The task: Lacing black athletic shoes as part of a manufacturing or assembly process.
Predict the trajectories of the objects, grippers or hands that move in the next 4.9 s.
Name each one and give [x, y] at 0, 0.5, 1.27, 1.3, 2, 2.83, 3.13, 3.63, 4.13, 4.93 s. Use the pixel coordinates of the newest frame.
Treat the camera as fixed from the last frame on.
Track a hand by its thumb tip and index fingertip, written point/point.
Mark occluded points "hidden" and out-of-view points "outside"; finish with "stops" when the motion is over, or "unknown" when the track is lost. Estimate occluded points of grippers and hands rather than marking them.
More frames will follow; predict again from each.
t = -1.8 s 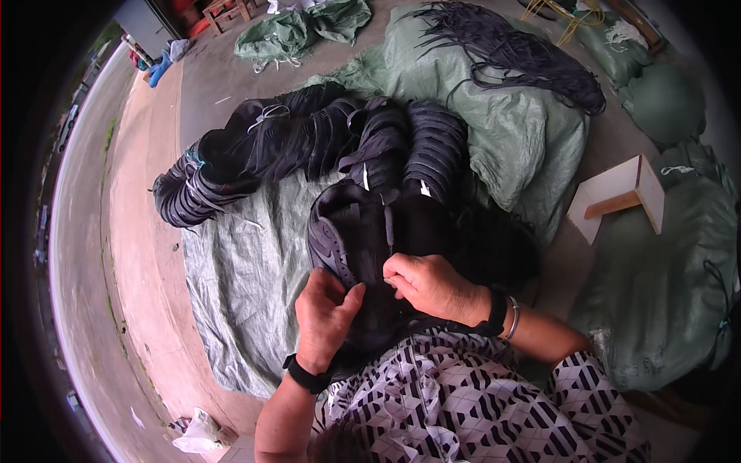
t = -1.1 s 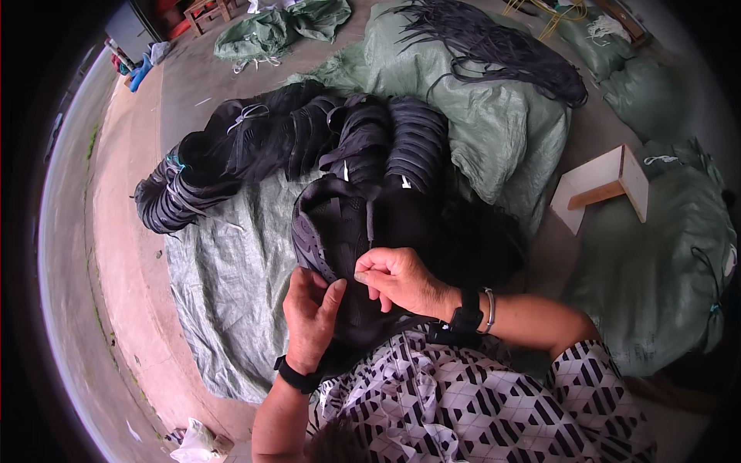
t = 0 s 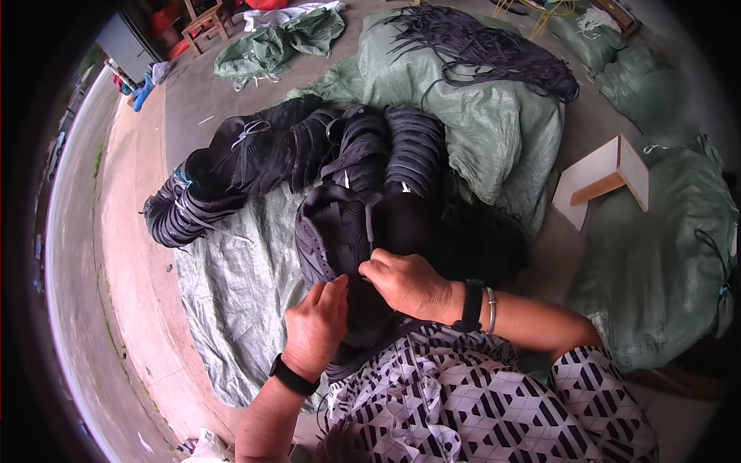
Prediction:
dark flat shoelace: [357, 278] [358, 278] [358, 279] [357, 278] [357, 281] [342, 279] [350, 280] [358, 277] [345, 285] [372, 280]
left hand: [342, 291]/[344, 277] [343, 291]/[345, 277] [346, 287]/[343, 275] [346, 287]/[344, 276] [347, 288]/[340, 280] [251, 268]/[271, 268] [123, 308]/[131, 318] [105, 364]/[103, 360] [198, 294]/[206, 286] [363, 271]/[360, 271]
right hand: [377, 280]/[373, 274] [378, 281]/[374, 272] [374, 275]/[370, 270] [375, 276]/[370, 270] [364, 273]/[362, 270] [401, 290]/[410, 282] [560, 186]/[553, 204] [688, 181]/[682, 169] [479, 202]/[473, 191] [379, 279]/[385, 278]

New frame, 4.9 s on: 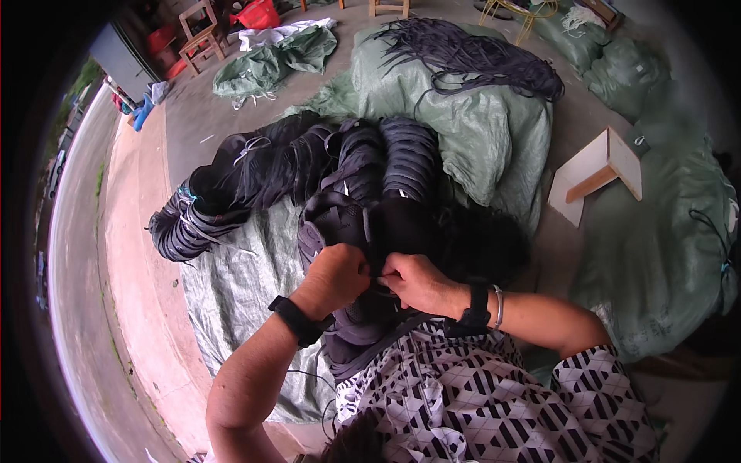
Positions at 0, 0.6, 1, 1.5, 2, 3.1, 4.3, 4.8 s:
black athletic shoe upper: [345, 272] [347, 261] [342, 257] [333, 245] [328, 233] [350, 259] [337, 255] [347, 257]
dark flat shoelace: [373, 281] [371, 288] [369, 277] [356, 267] [354, 259] [398, 261] [348, 278] [345, 283]
left hand: [364, 272]/[361, 273] [364, 277]/[360, 271] [365, 276]/[359, 271] [354, 266]/[349, 260] [359, 277]/[343, 278] [322, 273]/[315, 258] [348, 289]/[342, 294] [349, 296]/[334, 277]
right hand: [380, 279]/[385, 279] [375, 286]/[372, 289] [371, 283]/[373, 274] [374, 287]/[371, 274] [358, 279]/[359, 272] [567, 131]/[561, 131] [347, 265]/[369, 282] [351, 282]/[358, 289]

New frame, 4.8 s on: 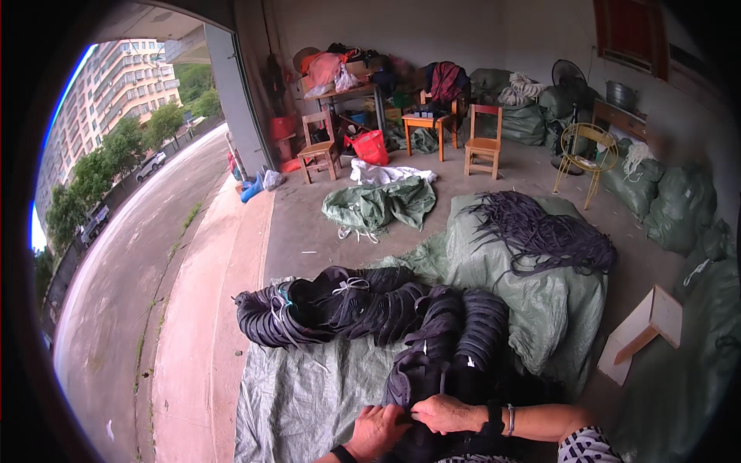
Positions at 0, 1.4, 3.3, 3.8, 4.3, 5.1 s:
dark flat shoelace: [409, 417] [425, 381] [506, 363] [436, 400] [430, 413] [426, 384]
left hand: [408, 427]/[402, 411] [421, 386]/[426, 386] [462, 385]/[467, 390] [414, 417]/[408, 415] [419, 429]/[408, 422] [428, 440]/[408, 421]
right hand: [414, 417]/[417, 424] [428, 370]/[431, 364] [631, 113]/[621, 108] [443, 406]/[445, 411] [434, 419]/[437, 415] [424, 322]/[442, 343]

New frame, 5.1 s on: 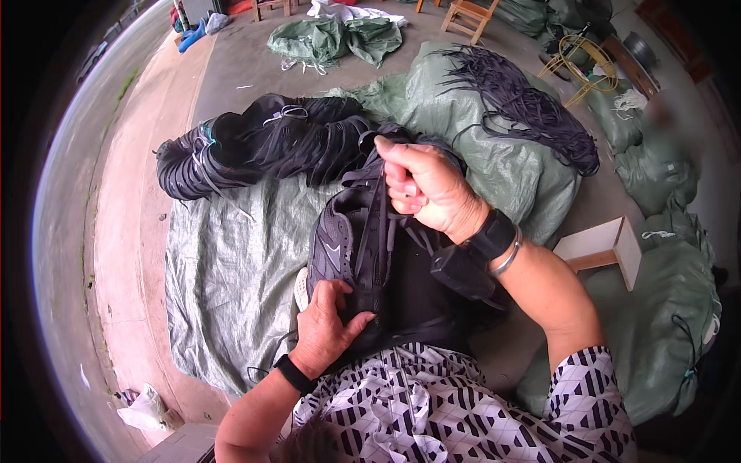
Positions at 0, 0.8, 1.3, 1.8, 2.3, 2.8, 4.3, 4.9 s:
dark flat shoelace: [375, 237] [393, 261] [362, 277] [347, 279] [359, 281] [364, 281] [364, 286] [363, 268]
left hand: [369, 318]/[345, 290] [371, 288]/[372, 267] [145, 215]/[148, 225] [104, 270]/[109, 280] [319, 279]/[323, 285] [333, 283]/[328, 294] [337, 282]/[329, 291] [336, 278]/[339, 264]
right hand: [383, 142]/[406, 178] [431, 271]/[470, 239] [548, 211]/[546, 235] [526, 277]/[525, 280] [412, 238]/[399, 220] [424, 226]/[416, 216] [389, 283]/[402, 281] [391, 278]/[388, 267]

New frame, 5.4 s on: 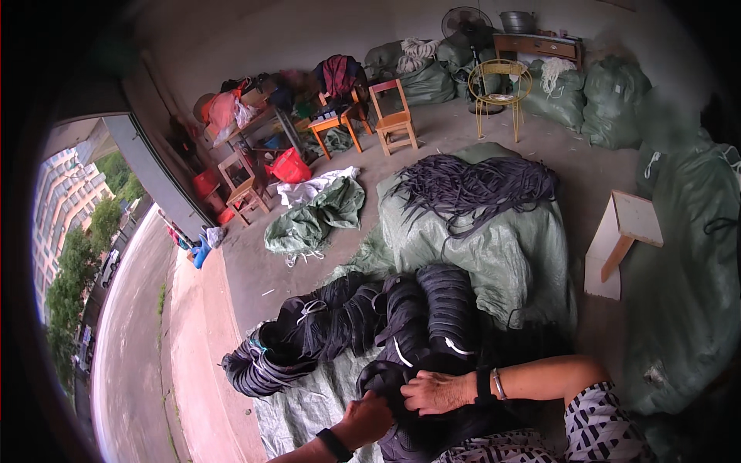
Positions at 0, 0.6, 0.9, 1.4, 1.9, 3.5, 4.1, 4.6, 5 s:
black athletic shoe upper: [394, 405] [388, 398] [387, 399] [394, 404] [407, 406] [415, 407] [410, 407] stops
dark flat shoelace: [398, 405] [412, 404] [411, 405] [389, 418] [398, 414] [405, 407] stops
left hand: [388, 424]/[378, 422] [417, 412]/[407, 409] [401, 407]/[397, 406] [373, 401]/[373, 399] [187, 444]/[191, 446] [390, 426]/[379, 418] [393, 432]/[393, 429] [385, 422]/[387, 414] [390, 421]/[393, 418]
right hand: [423, 415]/[414, 407] [425, 407]/[425, 402] [422, 411]/[420, 404] [388, 422]/[389, 423] [606, 217]/[605, 222] [443, 351]/[446, 353] [420, 392]/[425, 390] [423, 400]/[426, 393] [423, 399]/[430, 396]

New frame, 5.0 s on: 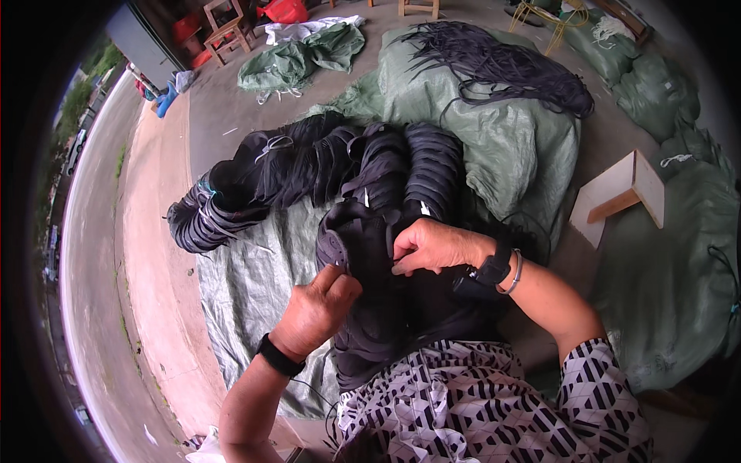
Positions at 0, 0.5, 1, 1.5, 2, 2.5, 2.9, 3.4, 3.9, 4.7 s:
dark flat shoelace: [375, 284] [370, 277] [368, 293] [369, 292] [354, 284] [367, 283] [379, 284] [368, 285] [375, 288] [381, 266]
left hand: [350, 297]/[355, 292] [340, 298]/[331, 289] [340, 303]/[330, 300] [304, 278]/[308, 274] [228, 275]/[233, 267] [303, 291]/[303, 284] [358, 285]/[350, 279] [327, 287]/[324, 276] [344, 289]/[341, 295] [356, 278]/[362, 260]
right hand: [397, 272]/[404, 271] [411, 224]/[419, 233] [403, 319]/[408, 309] [414, 295]/[410, 285] [403, 276]/[408, 271] [464, 220]/[460, 220] [410, 264]/[407, 260] [401, 275]/[410, 271] [403, 281]/[406, 283] [412, 271]/[406, 271]

